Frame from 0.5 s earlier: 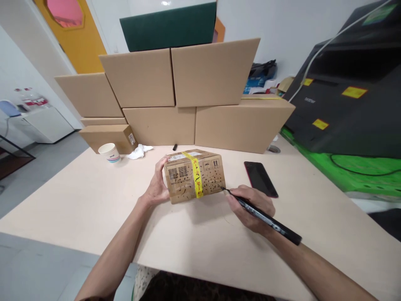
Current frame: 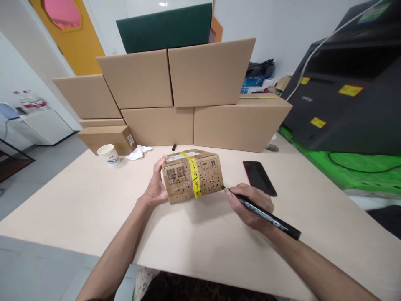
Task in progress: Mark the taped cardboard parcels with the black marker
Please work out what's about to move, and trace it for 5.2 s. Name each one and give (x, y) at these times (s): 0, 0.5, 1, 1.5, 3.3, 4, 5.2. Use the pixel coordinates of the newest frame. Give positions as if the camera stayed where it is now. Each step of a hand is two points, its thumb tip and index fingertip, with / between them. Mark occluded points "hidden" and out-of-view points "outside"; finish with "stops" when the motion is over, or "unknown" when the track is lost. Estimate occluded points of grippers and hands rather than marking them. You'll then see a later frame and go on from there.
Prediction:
small cardboard parcel with yellow tape: (193, 176) (193, 175) (194, 175) (194, 176) (185, 161) (177, 174) (187, 195)
black marker: (260, 212) (255, 214) (246, 221) (240, 222) (231, 189) (234, 189) (216, 160)
left hand: (182, 194)/(165, 159) (182, 194)/(165, 159) (181, 194)/(165, 159) (182, 197)/(165, 159) (179, 186)/(155, 151) (157, 164)/(164, 162) (156, 165)/(175, 162)
right hand: (228, 192)/(227, 195) (225, 196)/(224, 199) (218, 201)/(215, 202) (215, 204)/(211, 204) (245, 166)/(244, 163) (228, 179)/(229, 174) (215, 179)/(210, 174)

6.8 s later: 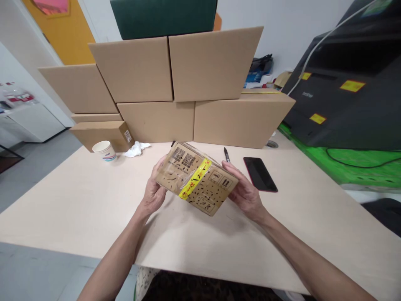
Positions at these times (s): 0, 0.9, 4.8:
left hand: (175, 181)/(170, 163) (177, 189)/(166, 154) (186, 195)/(166, 155)
right hand: (224, 188)/(223, 169) (236, 176)/(224, 162) (250, 177)/(262, 167)

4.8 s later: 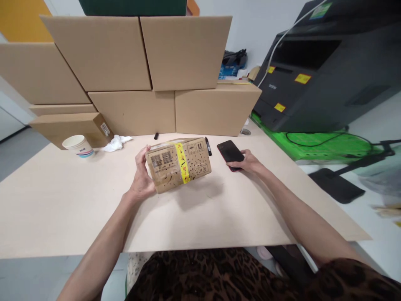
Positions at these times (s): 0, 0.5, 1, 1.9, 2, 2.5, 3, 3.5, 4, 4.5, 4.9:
smartphone with red edges: (231, 156) (234, 163) (231, 174) (218, 185) (214, 185) (203, 185) (201, 183) (220, 174) (238, 163) (235, 162) (232, 161)
right hand: (227, 162)/(237, 153) (238, 168)/(238, 164) (238, 184)/(244, 166) (222, 194)/(230, 177) (219, 195)/(226, 177) (209, 193)/(215, 175) (206, 189)/(212, 172) (222, 180)/(230, 166) (237, 159)/(245, 161) (228, 170)/(241, 159) (228, 169)/(240, 160)

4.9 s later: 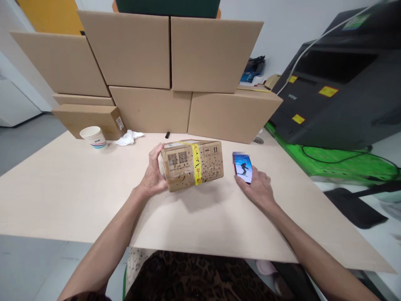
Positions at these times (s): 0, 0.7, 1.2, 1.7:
small cardboard parcel with yellow tape: (192, 165) (187, 163) (195, 148) (190, 164)
left hand: (179, 186)/(161, 146) (152, 147)/(162, 150) (153, 161)/(171, 157) (171, 168)/(170, 148)
right hand: (237, 176)/(251, 167) (217, 163)/(205, 158) (244, 170)/(224, 154) (220, 173)/(212, 157)

